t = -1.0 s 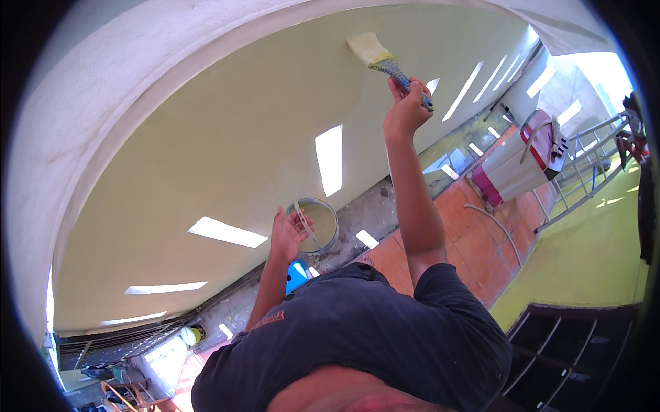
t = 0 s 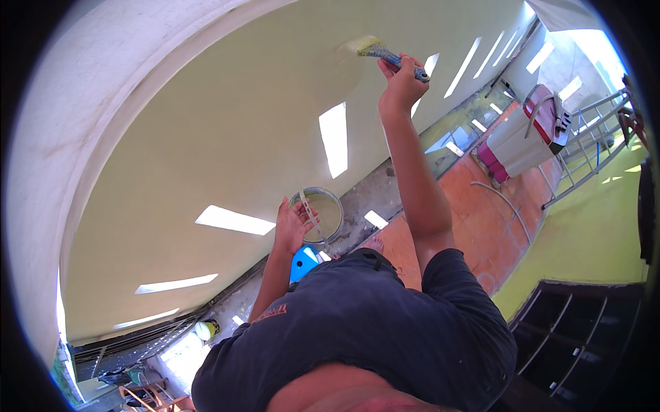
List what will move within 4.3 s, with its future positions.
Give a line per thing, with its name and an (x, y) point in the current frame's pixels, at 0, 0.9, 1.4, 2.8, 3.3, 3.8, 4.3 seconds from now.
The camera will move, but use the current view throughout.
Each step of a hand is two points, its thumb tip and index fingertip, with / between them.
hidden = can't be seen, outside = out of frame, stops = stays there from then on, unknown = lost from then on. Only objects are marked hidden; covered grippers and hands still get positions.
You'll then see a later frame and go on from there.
paintbrush with blue-gray handle: (384, 55) (396, 49) (379, 114) (377, 49) (371, 43) (353, 130) (344, 98)
right hand: (407, 60)/(403, 58) (419, 59)/(416, 58) (395, 117)/(393, 117) (407, 65)/(403, 63) (401, 61)/(399, 56) (370, 129)/(368, 129) (370, 109)/(368, 107)

